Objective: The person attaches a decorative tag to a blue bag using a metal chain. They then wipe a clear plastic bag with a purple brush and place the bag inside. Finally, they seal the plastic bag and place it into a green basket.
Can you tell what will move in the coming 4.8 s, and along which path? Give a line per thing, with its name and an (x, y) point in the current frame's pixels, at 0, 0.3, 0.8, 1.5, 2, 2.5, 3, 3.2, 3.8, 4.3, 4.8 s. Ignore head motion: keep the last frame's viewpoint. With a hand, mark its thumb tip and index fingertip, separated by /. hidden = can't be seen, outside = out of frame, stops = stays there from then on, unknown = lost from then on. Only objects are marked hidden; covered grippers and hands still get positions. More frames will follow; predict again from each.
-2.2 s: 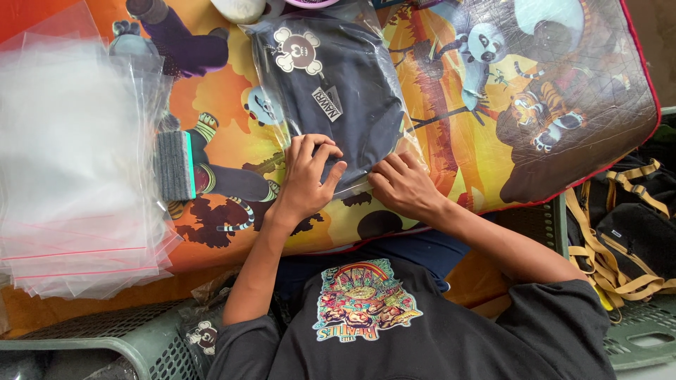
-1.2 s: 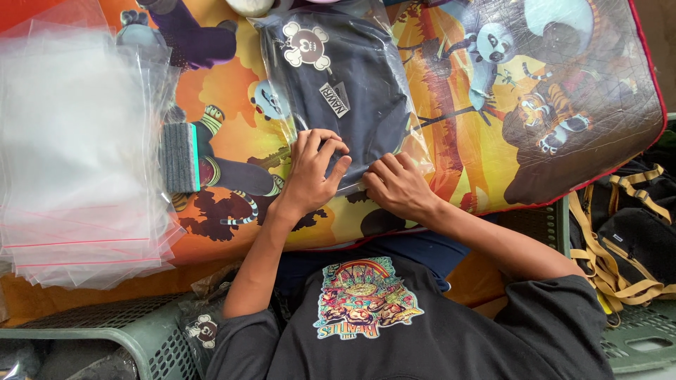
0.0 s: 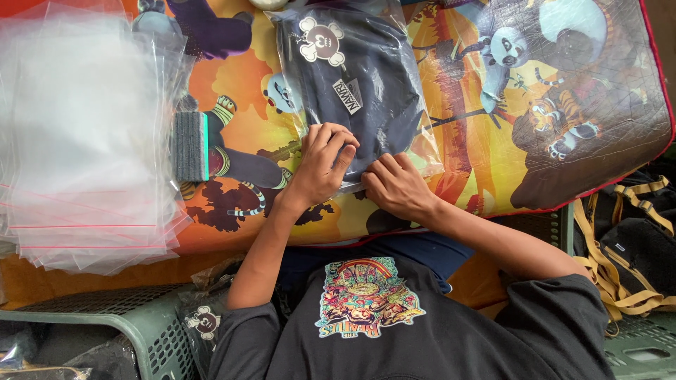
blue bag in clear plastic sleeve: (354, 89) (353, 90) (353, 89) (353, 91) (352, 91) (351, 93) (349, 92) (350, 92) (347, 98) (350, 135) (429, 115)
left hand: (354, 146)/(355, 150) (353, 146)/(354, 150) (353, 147)/(355, 149) (344, 141)/(354, 149) (342, 141)/(355, 147) (338, 139)/(353, 146) (335, 137)/(353, 146) (332, 141)/(350, 146) (364, 196)/(358, 179) (389, 181)/(394, 146) (452, 172)/(465, 144)
right hand: (366, 180)/(371, 180) (363, 182)/(367, 181) (358, 181)/(365, 183) (348, 185)/(357, 187) (345, 185)/(353, 187) (339, 185)/(348, 188) (330, 188)/(341, 190) (332, 189)/(342, 190) (354, 89)/(366, 50) (419, 95)/(437, 89) (492, 116)/(517, 91)

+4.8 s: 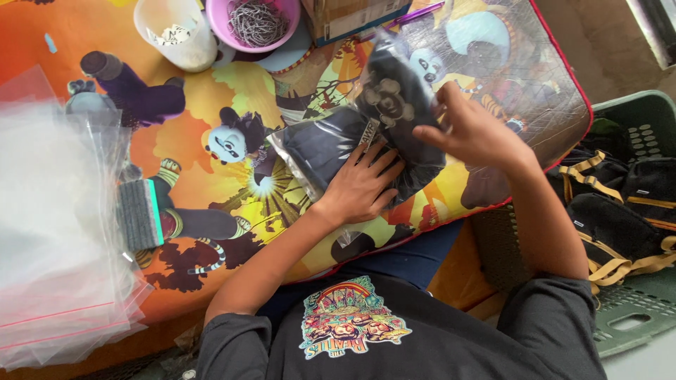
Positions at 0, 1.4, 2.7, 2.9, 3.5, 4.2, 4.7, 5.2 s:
blue bag in clear plastic sleeve: (364, 142) (336, 166) (342, 172) (341, 170) (339, 167) (338, 163) (332, 170) (346, 172)
left hand: (398, 190)/(404, 162) (340, 172)/(341, 134) (334, 160)/(341, 127) (335, 160)/(340, 129) (339, 150)/(349, 119) (339, 151)/(347, 116) (340, 185)/(339, 177) (342, 208)/(342, 190)
right hand: (417, 135)/(435, 109) (365, 198)/(354, 162) (332, 210)/(342, 146) (334, 207)/(342, 147) (336, 206)/(345, 153) (335, 198)/(344, 150) (355, 186)/(345, 153) (269, 156)/(278, 146)

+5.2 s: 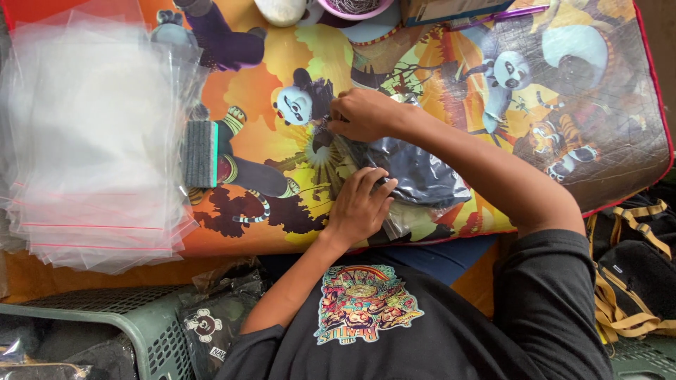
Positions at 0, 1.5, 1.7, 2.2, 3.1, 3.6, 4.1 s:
blue bag in clear plastic sleeve: (405, 164) (410, 166) (412, 165) (413, 165) (419, 170) (418, 174) (422, 168)
left hand: (392, 198)/(396, 180) (395, 199)/(398, 184) (395, 199)/(399, 183) (393, 198)/(399, 183) (395, 201)/(401, 186) (394, 201)/(402, 183) (392, 185)/(378, 154)
right hand: (332, 130)/(341, 121) (341, 137)/(353, 133) (344, 140)/(357, 132) (350, 128)/(358, 124) (354, 135)/(361, 132) (355, 118)/(365, 106) (423, 199)/(435, 174)

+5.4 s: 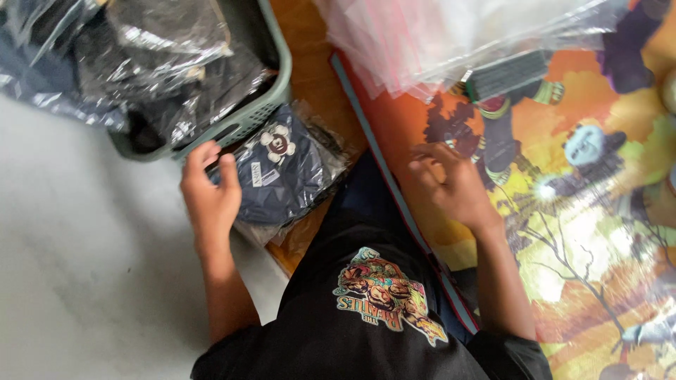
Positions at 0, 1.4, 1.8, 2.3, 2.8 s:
left hand: (226, 158)/(214, 144) (632, 232)/(626, 231) (633, 230)/(630, 230) stops
right hand: (414, 165)/(411, 153) (660, 211)/(654, 212) stops

